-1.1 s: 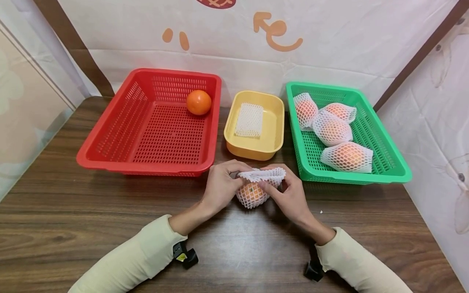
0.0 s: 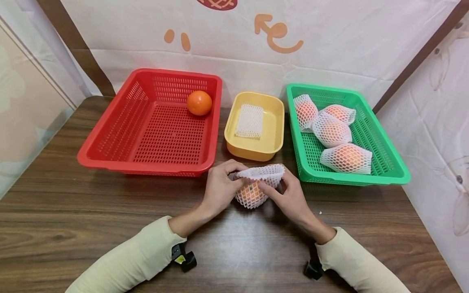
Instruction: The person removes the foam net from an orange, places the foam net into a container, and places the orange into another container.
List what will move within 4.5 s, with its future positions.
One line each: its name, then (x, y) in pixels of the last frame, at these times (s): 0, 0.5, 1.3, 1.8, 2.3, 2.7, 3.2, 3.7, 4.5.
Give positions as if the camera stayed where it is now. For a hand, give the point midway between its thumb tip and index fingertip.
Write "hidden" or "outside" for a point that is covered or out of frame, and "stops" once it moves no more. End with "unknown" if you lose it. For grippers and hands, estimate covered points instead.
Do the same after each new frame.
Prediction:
white foam net: (257, 183) (257, 183) (258, 181) (258, 179) (259, 178) (258, 177) (257, 176) (258, 174) (258, 172)

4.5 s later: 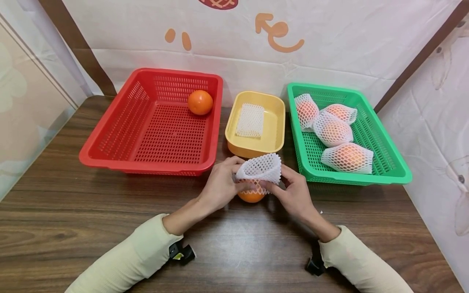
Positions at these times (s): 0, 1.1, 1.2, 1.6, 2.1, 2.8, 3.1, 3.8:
orange: (252, 188) (252, 188) (252, 188) (254, 188) (253, 188) (233, 141) (206, 93) (165, 51)
white foam net: (259, 172) (261, 162) (262, 161) (266, 156) (274, 130) (271, 103) (266, 99) (254, 101)
left hand: (246, 181) (246, 178) (245, 181) (245, 186) (247, 186) (225, 141) (199, 92) (155, 47)
right hand: (253, 176) (257, 175) (257, 174) (262, 169) (272, 144) (265, 116) (260, 110) (250, 107)

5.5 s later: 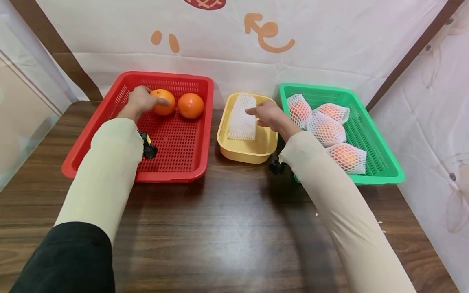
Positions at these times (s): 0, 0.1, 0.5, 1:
right hand: (244, 112) (241, 114) (240, 110) (258, 107)

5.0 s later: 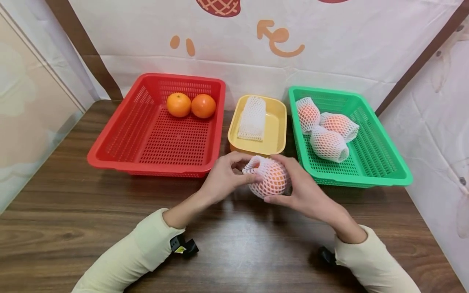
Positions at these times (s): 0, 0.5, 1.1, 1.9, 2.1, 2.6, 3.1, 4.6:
orange: (269, 178) (255, 185) (251, 186) (253, 190) (252, 187) (251, 187) (255, 188) (256, 190)
white foam net: (266, 177) (255, 184) (252, 184) (254, 186) (252, 184) (253, 184) stops
left hand: (251, 170) (248, 179) (241, 179) (244, 179) (240, 177) (243, 178) (247, 177) (246, 170)
right hand: (259, 177) (244, 182) (248, 178) (250, 172) (246, 173) (246, 176) (253, 170) (255, 169)

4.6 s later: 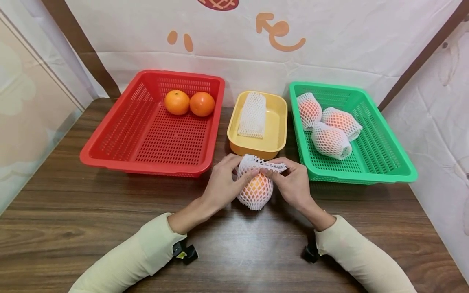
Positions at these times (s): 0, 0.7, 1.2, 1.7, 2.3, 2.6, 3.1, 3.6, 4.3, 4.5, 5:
left hand: (246, 168) (238, 168) (235, 167) (248, 171) (238, 172) (234, 170) (232, 169) (245, 171) (238, 174) (236, 174) (244, 172)
right hand: (255, 168) (254, 167) (246, 174) (256, 171) (251, 171) (249, 171) (252, 173) (259, 167) (247, 173) (249, 173) (254, 171)

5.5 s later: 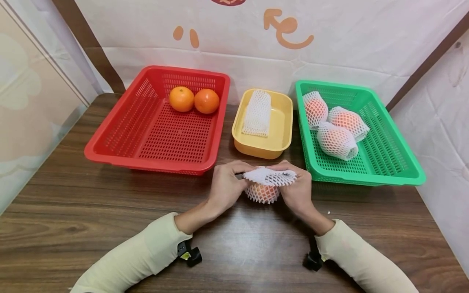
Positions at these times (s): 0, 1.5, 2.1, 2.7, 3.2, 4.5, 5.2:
orange: (262, 187) (257, 182) (258, 181) (257, 181) (258, 184) (259, 181) (253, 171)
white foam net: (267, 181) (262, 176) (266, 179) (262, 178) (262, 176) (275, 147) (278, 95)
left hand: (247, 174) (245, 171) (248, 169) (243, 171) (244, 169) (255, 179) (249, 169)
right hand: (261, 170) (256, 170) (258, 172) (255, 171) (258, 170) (268, 150) (275, 95)

